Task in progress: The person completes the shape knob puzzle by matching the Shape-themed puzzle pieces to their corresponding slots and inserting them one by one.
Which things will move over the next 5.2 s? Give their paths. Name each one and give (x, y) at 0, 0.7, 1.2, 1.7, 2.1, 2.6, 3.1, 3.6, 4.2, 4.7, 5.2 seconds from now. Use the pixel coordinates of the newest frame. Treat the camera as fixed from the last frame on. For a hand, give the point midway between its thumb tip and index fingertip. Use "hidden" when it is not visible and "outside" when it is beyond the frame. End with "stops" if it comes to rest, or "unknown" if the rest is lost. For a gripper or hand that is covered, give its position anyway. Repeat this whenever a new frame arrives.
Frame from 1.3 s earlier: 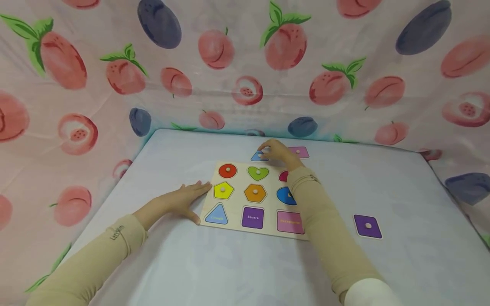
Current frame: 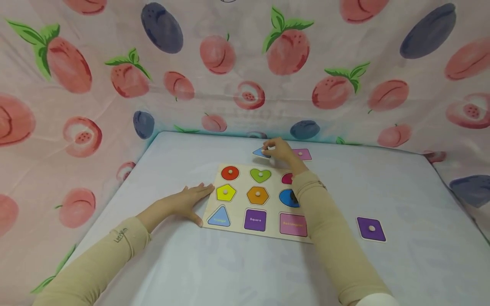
light blue triangle puzzle piece: (262, 152) (258, 153) (255, 165) (245, 184) (237, 197) (226, 208) (219, 216) stops
right hand: (264, 152) (261, 154) (257, 165) (247, 183) (239, 195) (229, 207) (222, 214) stops

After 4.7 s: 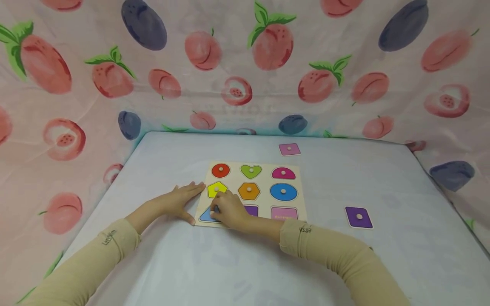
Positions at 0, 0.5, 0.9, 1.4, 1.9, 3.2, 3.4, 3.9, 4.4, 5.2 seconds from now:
right hand: (212, 212) (212, 211) (215, 210) (221, 206) (233, 204) (307, 209) (318, 213) (350, 220) (357, 216) (357, 217)

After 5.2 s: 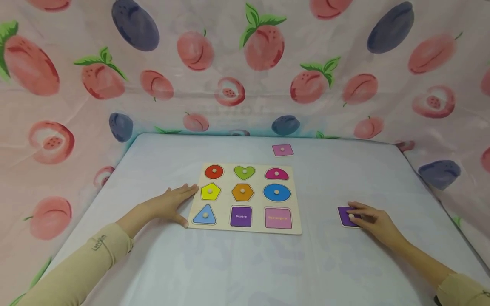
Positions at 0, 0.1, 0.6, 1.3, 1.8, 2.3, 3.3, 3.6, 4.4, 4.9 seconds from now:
purple square puzzle piece: (351, 216) (351, 216) (349, 216) (332, 212) (312, 208) (289, 206) (249, 213) (241, 214) stops
right hand: (349, 216) (349, 216) (348, 215) (331, 212) (310, 207) (289, 206) (247, 212) (239, 213) stops

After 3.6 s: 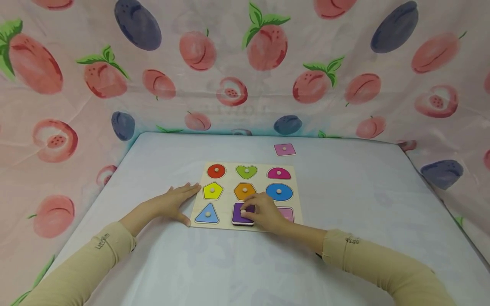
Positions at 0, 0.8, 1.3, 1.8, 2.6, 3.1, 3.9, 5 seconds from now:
right hand: (241, 212) (241, 215) (241, 214) (241, 214) (243, 214) (246, 214) (259, 205) (277, 168)

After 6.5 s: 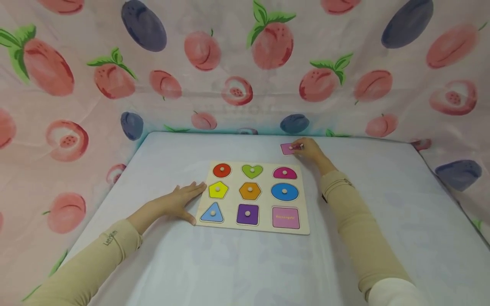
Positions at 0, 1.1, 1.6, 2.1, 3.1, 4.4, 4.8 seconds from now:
pink rectangle puzzle piece: (291, 149) (293, 149) (294, 151) (289, 155) (297, 170) (292, 201) (287, 209)
right hand: (293, 148) (294, 147) (295, 149) (290, 153) (297, 170) (291, 201) (288, 208)

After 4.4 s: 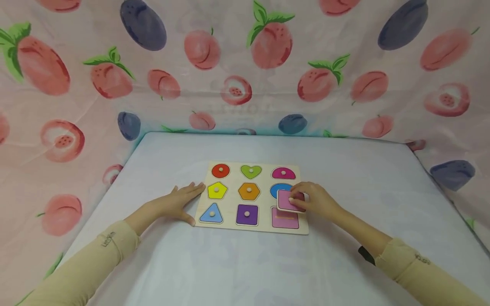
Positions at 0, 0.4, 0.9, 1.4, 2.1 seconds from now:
pink rectangle puzzle piece: (291, 201) (287, 209) (285, 215) stops
right hand: (290, 201) (287, 208) (284, 215) stops

